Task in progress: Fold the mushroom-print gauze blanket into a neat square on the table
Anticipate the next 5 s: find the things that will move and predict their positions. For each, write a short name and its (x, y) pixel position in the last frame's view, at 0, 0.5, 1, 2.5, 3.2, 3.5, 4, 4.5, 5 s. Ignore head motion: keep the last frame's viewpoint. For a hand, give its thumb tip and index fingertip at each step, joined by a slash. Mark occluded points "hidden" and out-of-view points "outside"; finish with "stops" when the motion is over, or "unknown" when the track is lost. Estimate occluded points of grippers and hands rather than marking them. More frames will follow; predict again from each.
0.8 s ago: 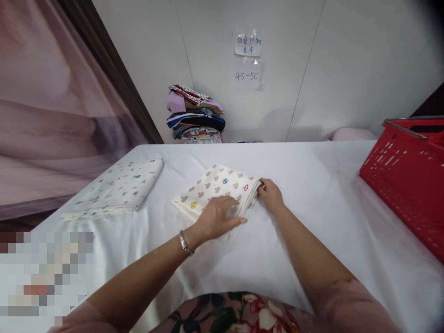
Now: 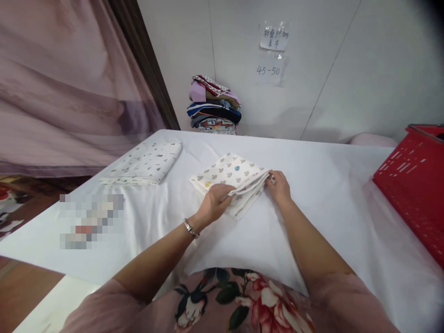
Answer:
left hand: (233, 196)/(239, 193) (228, 200)/(234, 196) (229, 199)/(237, 193) (225, 213)/(239, 201) (224, 196)/(226, 191) (224, 196)/(226, 191) stops
right hand: (269, 179)/(267, 173) (269, 180)/(265, 177) (240, 220)/(234, 208) (240, 212)/(235, 210) (258, 197)/(255, 196) (255, 200)/(247, 196) (246, 204)/(238, 199) (245, 204)/(240, 204) (243, 200)/(236, 198)

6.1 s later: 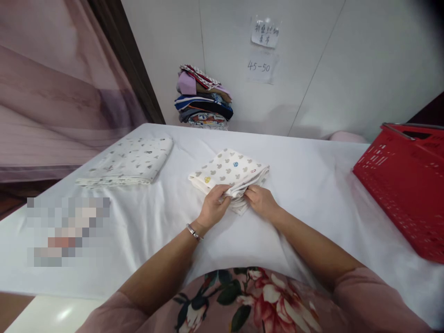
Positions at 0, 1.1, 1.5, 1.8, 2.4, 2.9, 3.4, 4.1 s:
right hand: (245, 195)/(243, 196) (249, 201)/(247, 203) (247, 205)/(242, 204) (243, 204)/(240, 203) (247, 201)/(238, 200) (247, 206)/(241, 204) stops

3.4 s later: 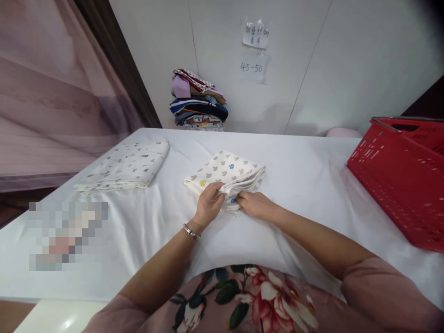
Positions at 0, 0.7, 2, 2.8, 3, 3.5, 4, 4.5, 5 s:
left hand: (223, 193)/(225, 186) (224, 197)/(231, 189) (227, 212)/(241, 201) (230, 208)/(238, 200) (231, 209)/(238, 201) (230, 208)/(239, 199) (230, 208)/(239, 198) (256, 193)/(251, 184) (250, 181)/(250, 179)
right hand: (240, 206)/(238, 205) (241, 207)/(237, 205) (242, 207)/(237, 206) (266, 174)/(263, 170) (263, 172)/(261, 169) (261, 174)/(258, 162) (262, 172)/(257, 160) (263, 171)/(261, 161) (264, 172)/(260, 162)

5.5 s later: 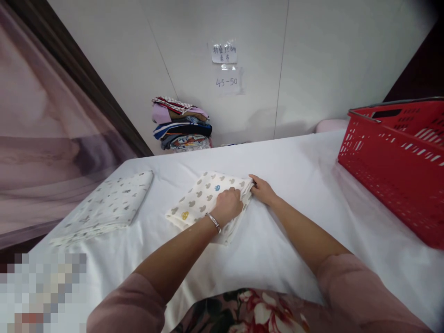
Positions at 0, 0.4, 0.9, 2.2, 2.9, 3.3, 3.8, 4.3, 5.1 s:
left hand: (239, 201)/(237, 198) (236, 203)/(238, 201) (237, 205)/(240, 198) (181, 224)/(179, 226) (184, 225)/(182, 231) (182, 223)/(179, 225) (180, 213)/(177, 217) (180, 219)/(175, 213) (194, 214)/(195, 204)
right hand: (251, 187)/(248, 176) (251, 186)/(246, 177) (247, 190)/(239, 179) (209, 241)/(206, 233) (206, 245)/(204, 242) (213, 245)/(206, 240) (216, 240)/(208, 243) (215, 242)/(210, 246) (210, 243)/(208, 245)

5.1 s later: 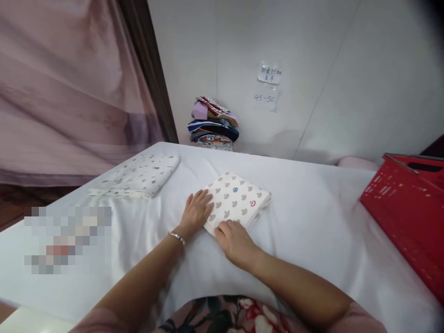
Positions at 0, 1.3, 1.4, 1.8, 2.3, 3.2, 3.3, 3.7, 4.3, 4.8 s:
right hand: (221, 235)/(218, 237) (272, 199)/(271, 192) (270, 200)/(268, 195) (269, 197)/(265, 194) stops

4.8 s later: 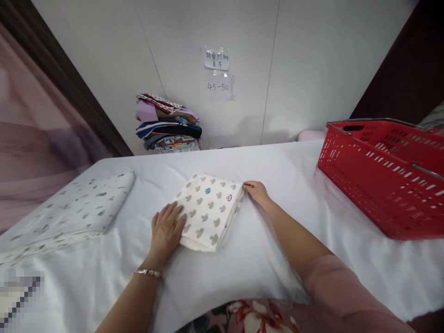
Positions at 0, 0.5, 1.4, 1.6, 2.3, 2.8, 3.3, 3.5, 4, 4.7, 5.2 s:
white mushroom-print gauze blanket: (207, 210) (208, 210) (232, 202) (231, 203) (226, 205) (223, 208) (225, 208) (227, 205) (230, 203) (228, 202) (226, 201)
left hand: (183, 216)/(183, 207) (183, 216)/(183, 208) (202, 230)/(200, 223) (202, 229)/(201, 225) (205, 229)/(200, 224) (198, 225)/(198, 222) (192, 222)/(195, 217) (193, 208)/(192, 200) (197, 185)/(198, 181) (194, 183)/(199, 180) (198, 186)/(198, 179)
right hand: (244, 186)/(241, 186) (246, 181)/(243, 187) (243, 172)/(244, 167) (233, 178)/(232, 171) (230, 204)/(229, 195) (209, 245)/(201, 219) (212, 217)/(210, 209) (211, 223)/(209, 211) (214, 235)/(201, 221) stops

